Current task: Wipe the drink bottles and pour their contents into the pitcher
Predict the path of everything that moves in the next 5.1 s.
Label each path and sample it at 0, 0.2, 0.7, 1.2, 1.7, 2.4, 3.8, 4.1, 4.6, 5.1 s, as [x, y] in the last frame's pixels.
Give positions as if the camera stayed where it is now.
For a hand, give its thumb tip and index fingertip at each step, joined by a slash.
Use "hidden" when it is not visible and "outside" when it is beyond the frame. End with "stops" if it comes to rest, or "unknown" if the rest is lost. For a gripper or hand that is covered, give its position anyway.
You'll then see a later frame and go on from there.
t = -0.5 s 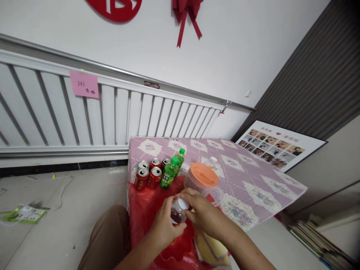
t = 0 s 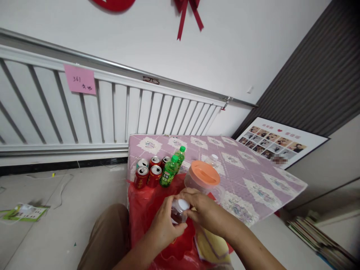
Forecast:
yellow cleaning cloth: [212, 243] [212, 243] [212, 243] [212, 243] [212, 243] [212, 243] [212, 243] [212, 243] [213, 231] [241, 250]
right hand: [188, 210]/[178, 210] [189, 211]/[180, 212] [181, 210]/[183, 209] [178, 213]/[179, 193] [180, 211]/[185, 206] [182, 211]/[178, 201] [207, 210]/[203, 203] [213, 223]/[208, 214] [205, 229]/[205, 212] [221, 233]/[224, 216]

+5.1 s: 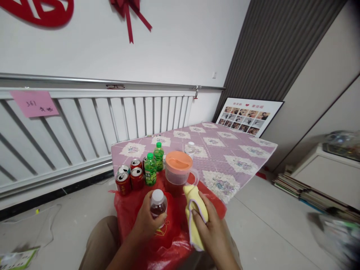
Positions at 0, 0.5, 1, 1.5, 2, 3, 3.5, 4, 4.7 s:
clear bottle of brown tea: [158, 208] [157, 208] [154, 209] [152, 209] [151, 209] [151, 210] [149, 210] [148, 209] [150, 211]
white bottle cap: [157, 196] [158, 195] [153, 195] [151, 195] stops
yellow cleaning cloth: [195, 214] [169, 218] [170, 225] [168, 227] [164, 215] [161, 212] [160, 224] [159, 227] [164, 228]
left hand: [162, 213]/[156, 192] [163, 212]/[159, 191] [156, 217]/[156, 191] [151, 216]/[153, 193] [153, 213]/[151, 191] [150, 214]/[152, 192] [149, 214]/[151, 192] [151, 214]/[152, 192] [147, 216]/[153, 191]
right hand: [197, 208]/[198, 192] [171, 206]/[168, 188] [169, 210]/[167, 193] [167, 214]/[163, 197] [167, 210]/[162, 190] [166, 207]/[156, 187] [163, 225]/[156, 202] [163, 230]/[156, 205] [166, 214]/[159, 199]

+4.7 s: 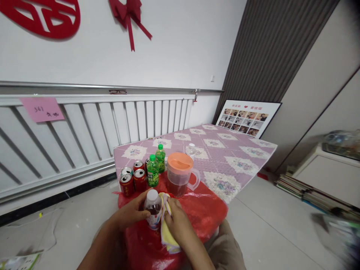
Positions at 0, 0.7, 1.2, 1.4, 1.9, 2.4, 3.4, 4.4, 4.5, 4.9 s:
yellow cleaning cloth: [168, 224] [166, 215] [166, 215] [166, 222] [166, 213] [168, 226] [165, 224] [164, 220] [164, 217] [164, 212]
right hand: [169, 213]/[162, 199] [169, 213]/[161, 193] [169, 210]/[160, 192] [170, 222]/[162, 202] [169, 207]/[157, 190] [171, 217]/[162, 198] [170, 225]/[162, 204] [169, 219]/[162, 200] [168, 213]/[161, 195] [167, 203]/[158, 185]

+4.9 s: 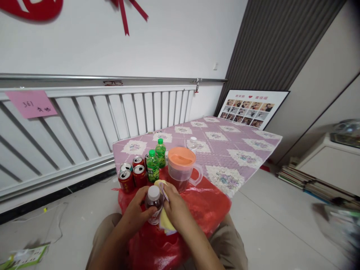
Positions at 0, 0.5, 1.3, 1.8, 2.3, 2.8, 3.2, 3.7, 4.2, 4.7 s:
yellow cleaning cloth: [165, 209] [164, 226] [168, 221] [165, 215] [164, 214] [164, 218] [164, 219] [173, 214] [178, 215] [167, 216]
right hand: [168, 201]/[158, 182] [169, 230]/[158, 206] [170, 210]/[161, 191] [169, 210]/[161, 191] [167, 212]/[158, 193] [168, 213]/[161, 192] [167, 214]/[159, 193] [174, 202]/[175, 187] [181, 203]/[176, 197] [174, 205]/[179, 184]

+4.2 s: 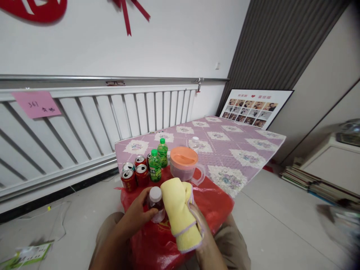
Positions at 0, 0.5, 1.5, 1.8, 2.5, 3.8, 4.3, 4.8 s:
yellow cleaning cloth: [181, 214] [170, 215] [170, 220] [169, 212] [171, 213] [169, 216] [173, 224] [169, 213]
right hand: [184, 202]/[179, 197] [177, 205]/[182, 184] [171, 211]/[166, 193] [170, 206]/[166, 186] [171, 205]/[168, 187] [170, 214]/[164, 192] [172, 212]/[162, 196] [172, 206]/[164, 188]

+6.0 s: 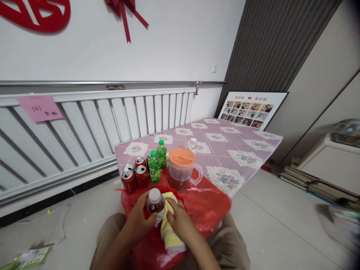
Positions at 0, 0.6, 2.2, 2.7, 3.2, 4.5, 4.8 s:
yellow cleaning cloth: [172, 225] [168, 213] [162, 192] [156, 184] [159, 188] [179, 223] [170, 213]
right hand: [171, 213]/[165, 198] [169, 208]/[163, 189] [167, 206]/[154, 192] [161, 195]/[151, 189] [163, 202]/[151, 190] [183, 229]/[170, 209] [173, 216]/[162, 200]

